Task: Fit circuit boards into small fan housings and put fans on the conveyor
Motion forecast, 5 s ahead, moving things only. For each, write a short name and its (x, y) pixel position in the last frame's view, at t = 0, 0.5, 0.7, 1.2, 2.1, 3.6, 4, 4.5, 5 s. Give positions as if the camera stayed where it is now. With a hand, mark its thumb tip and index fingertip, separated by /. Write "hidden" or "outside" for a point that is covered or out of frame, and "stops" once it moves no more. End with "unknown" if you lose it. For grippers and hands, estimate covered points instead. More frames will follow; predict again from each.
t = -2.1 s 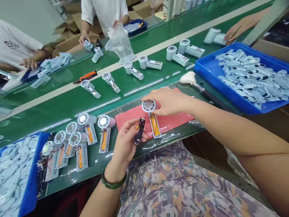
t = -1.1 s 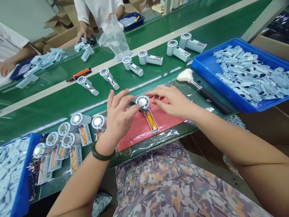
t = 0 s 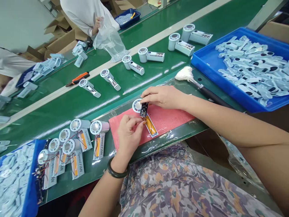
small handheld fan housing: (145, 118) (145, 117) (145, 117) (145, 116) (146, 112) (149, 109) (149, 109) (148, 110) (147, 112)
black circuit board: (144, 110) (154, 111) (156, 113) (159, 116) (156, 113) (158, 110) (158, 110) (158, 111) (155, 113)
left hand: (142, 122)/(143, 124) (141, 128)/(146, 120) (140, 128)/(147, 119) (133, 121)/(141, 116) (145, 113)/(147, 103) (142, 118)/(150, 112) (138, 118)/(146, 113) (140, 117)/(150, 108) (146, 112)/(149, 109)
right hand: (150, 101)/(140, 104) (162, 114)/(156, 110) (163, 117)/(157, 113) (164, 120)/(160, 115) (162, 117)/(158, 113) (165, 113)/(159, 110) (165, 113)/(159, 110) (164, 114)/(158, 111) (163, 116)/(160, 113)

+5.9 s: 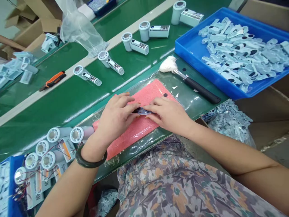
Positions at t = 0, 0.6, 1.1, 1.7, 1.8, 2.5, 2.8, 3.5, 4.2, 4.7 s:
small handheld fan housing: (139, 111) (142, 110) (137, 110) (124, 112) (123, 112) (121, 113) (121, 113) (121, 113) (125, 115) (126, 115)
black circuit board: (143, 111) (146, 111) (143, 110) (134, 115) (132, 117) (129, 119) (130, 120) (129, 119) (131, 120) (131, 119)
left hand: (137, 112)/(139, 107) (139, 111)/(140, 110) (137, 112)/(139, 105) (121, 123)/(107, 111) (122, 125)/(110, 113) (122, 130)/(125, 118) (122, 129)/(124, 119) (125, 121)/(119, 104) (121, 112)/(122, 113) (121, 110)/(123, 113)
right hand: (146, 115)/(143, 110) (157, 114)/(150, 111) (145, 114)/(143, 109) (136, 119)/(138, 116) (132, 121)/(135, 120) (134, 124)/(132, 120) (139, 125)/(133, 120) (139, 127)/(135, 121) (140, 127)/(136, 120) (142, 127)/(136, 122)

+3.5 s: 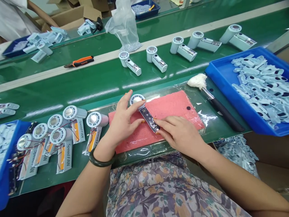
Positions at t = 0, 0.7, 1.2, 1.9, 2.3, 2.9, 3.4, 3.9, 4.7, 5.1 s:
small handheld fan housing: (143, 110) (145, 114) (147, 115) (148, 115) (143, 115) (143, 115) (144, 115) (143, 110) stops
left hand: (143, 119)/(145, 102) (142, 109)/(142, 112) (142, 108)/(142, 111) (143, 108)/(143, 111) (139, 113)/(142, 112) (136, 114)/(143, 114) (139, 112)/(146, 111) (135, 117)/(141, 108) (142, 140)/(149, 134) (141, 140)/(149, 133)
right hand: (158, 130)/(154, 123) (158, 130)/(155, 122) (161, 130)/(155, 124) (160, 134)/(157, 123) (148, 131)/(150, 124) (150, 129)/(148, 126) (151, 134)/(153, 121) (154, 131)/(152, 122) (155, 124)/(147, 121) (156, 124)/(147, 121)

